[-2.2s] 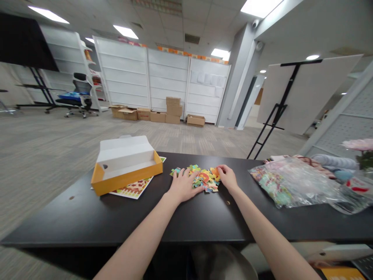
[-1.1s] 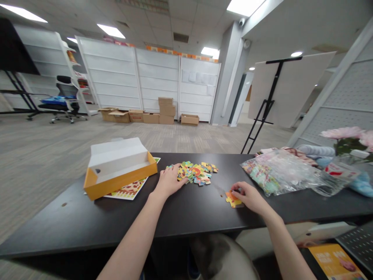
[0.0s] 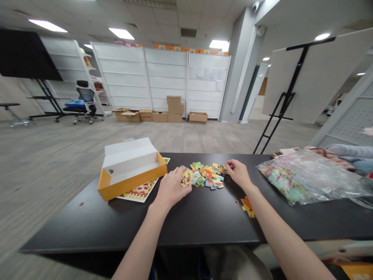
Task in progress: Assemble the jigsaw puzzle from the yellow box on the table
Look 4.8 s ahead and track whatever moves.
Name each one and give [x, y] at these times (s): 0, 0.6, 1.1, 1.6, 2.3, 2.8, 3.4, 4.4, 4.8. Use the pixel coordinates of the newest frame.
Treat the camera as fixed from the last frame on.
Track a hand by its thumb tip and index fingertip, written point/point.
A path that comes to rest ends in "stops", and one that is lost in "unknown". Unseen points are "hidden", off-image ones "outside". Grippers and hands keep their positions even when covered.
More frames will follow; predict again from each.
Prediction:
red-orange patterned puzzle piece: [206, 173] [206, 173] [206, 173] [209, 173] [215, 165] [227, 161] [238, 180] [247, 182] [250, 182]
yellow puzzle piece with red spots: hidden [182, 187] [171, 181] [187, 187] [199, 196] [201, 196] [187, 196] [199, 198] [198, 198]
left hand: [187, 184]/[186, 170] [183, 194]/[184, 182] [172, 184]/[169, 175] [185, 193]/[187, 181] [197, 207]/[199, 191] [196, 205]/[200, 190] [186, 205]/[187, 192] [196, 207]/[197, 193] [195, 207]/[196, 194]
right hand: [227, 165]/[226, 167] [226, 166]/[225, 167] [226, 166]/[225, 167] [209, 177]/[213, 172] [217, 170]/[219, 165] [230, 168]/[230, 162] [237, 183]/[239, 182] [229, 172]/[230, 167] [225, 175]/[225, 168]

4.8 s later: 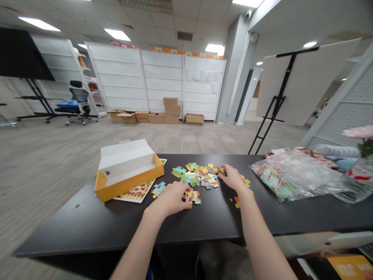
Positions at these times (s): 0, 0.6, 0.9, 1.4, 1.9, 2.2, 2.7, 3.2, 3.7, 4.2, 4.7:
yellow puzzle piece with red spots: [194, 197] [194, 195] [195, 197] [197, 201] [196, 202] [195, 201] [196, 207] [203, 210] stops
light blue and yellow puzzle piece: hidden hidden hidden hidden [170, 192] [170, 190] [179, 195] [182, 202] [184, 204] stops
brown and orange puzzle piece: [222, 170] [224, 182] stops
left hand: [191, 206]/[192, 193] [201, 208]/[190, 190] [201, 210]/[190, 193] [196, 202]/[190, 189] [168, 198]/[169, 188] [173, 198]/[172, 186] [184, 202]/[181, 191] [189, 212]/[184, 193] [190, 188]/[189, 180] [189, 184]/[191, 175] [191, 188]/[189, 176]
right hand: [220, 175]/[221, 168] [231, 185]/[226, 179] [233, 187]/[224, 182] [229, 182]/[224, 176] [202, 204]/[203, 196] [198, 211]/[195, 198] [203, 217]/[196, 203] [207, 195]/[207, 192] [209, 184]/[212, 179] [209, 183]/[212, 182] [206, 181]/[211, 180]

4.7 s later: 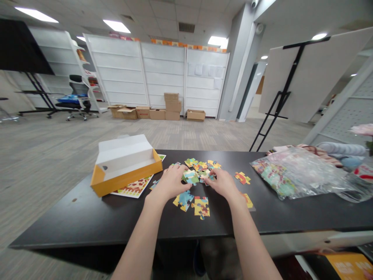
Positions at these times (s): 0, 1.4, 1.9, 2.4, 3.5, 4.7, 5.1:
yellow puzzle piece with red spots: [201, 207] [202, 206] hidden hidden [194, 204] stops
cream, blue and green puzzle piece: [207, 177] [220, 210] [219, 210] [217, 211] [211, 212] stops
green, cream and pink puzzle piece: hidden [220, 191] [219, 190] [218, 189] [208, 187] hidden [219, 190]
green puzzle piece with cream edge: [191, 177] [191, 177] [191, 177] [191, 177] [188, 177] [200, 167] [228, 157]
left hand: [189, 184]/[188, 172] [206, 213]/[208, 200] [216, 220]/[212, 200] [212, 218]/[214, 204] [185, 180]/[183, 177] [198, 175]/[195, 165] [189, 177]/[191, 167]
right hand: [205, 177]/[210, 177] [222, 196]/[221, 191] [222, 195]/[218, 189] [218, 183]/[220, 182] [204, 193]/[207, 188] [201, 171]/[204, 173] [234, 156]/[233, 153]

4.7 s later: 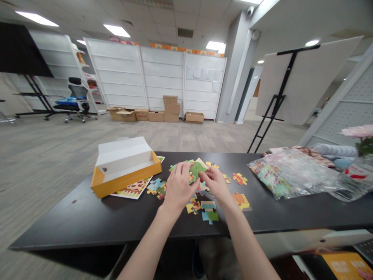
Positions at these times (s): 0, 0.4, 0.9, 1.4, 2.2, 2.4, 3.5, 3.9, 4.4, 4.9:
green puzzle piece with cream edge: [198, 168] [226, 158] [226, 162] [225, 159] stops
yellow patterned puzzle piece: hidden hidden hidden [215, 168] [215, 169] [214, 169] [225, 166] stops
teal and yellow puzzle piece: hidden hidden hidden hidden hidden hidden hidden [211, 171] [212, 171] [237, 166]
left hand: [196, 176]/[194, 166] [188, 178]/[189, 168] [179, 176]/[180, 170] [183, 176]/[184, 174] [182, 183]/[184, 181] [181, 182]/[182, 181] [184, 182]/[184, 181] [183, 182]/[183, 182] [189, 184]/[188, 183] [190, 183]/[190, 182]
right hand: [200, 172]/[202, 174] [231, 158]/[230, 154] [224, 164]/[228, 164] [225, 161]/[222, 159] [210, 175]/[211, 168] [212, 175]/[212, 168] [224, 170]/[226, 167] [224, 170]/[223, 167] [212, 177]/[212, 171] [235, 167]/[240, 163]

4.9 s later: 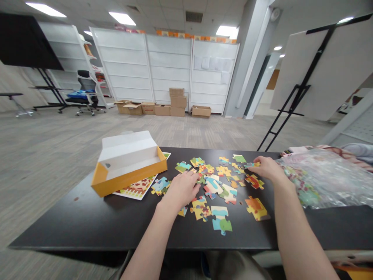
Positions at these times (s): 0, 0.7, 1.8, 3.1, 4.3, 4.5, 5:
green and teal puzzle piece: [197, 162] [197, 162] [192, 155] [187, 159] stops
left hand: [199, 184]/[199, 182] [200, 189]/[199, 185] [202, 190]/[199, 185] [196, 189]/[195, 184] [191, 186]/[187, 178] stops
right hand: [249, 167]/[254, 163] [227, 160]/[226, 158] [192, 162]/[193, 154] [202, 176]/[201, 165] [211, 165]/[210, 164] [210, 165]/[208, 163] [210, 160]/[207, 155]

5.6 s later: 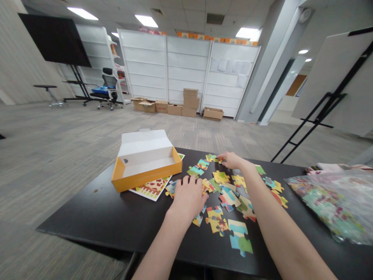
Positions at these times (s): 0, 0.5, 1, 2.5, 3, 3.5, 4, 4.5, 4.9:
yellow and lime puzzle piece: [220, 177] [220, 177] [221, 179] [215, 164] [215, 167] [213, 168] [212, 169] [212, 169] hidden
left hand: [206, 194]/[201, 183] [206, 194]/[201, 184] [210, 200]/[200, 187] [217, 202]/[210, 191] [216, 201]/[213, 191] [215, 201]/[212, 191] [201, 192]/[200, 183] [182, 191]/[181, 182] [188, 186]/[184, 180]
right hand: [225, 165]/[217, 158] [224, 166]/[219, 160] [219, 186]/[217, 173] [215, 162]/[216, 163] [218, 163]/[213, 161] [209, 170]/[210, 165] [216, 176]/[210, 166] [212, 173]/[208, 165] [208, 176]/[204, 170]

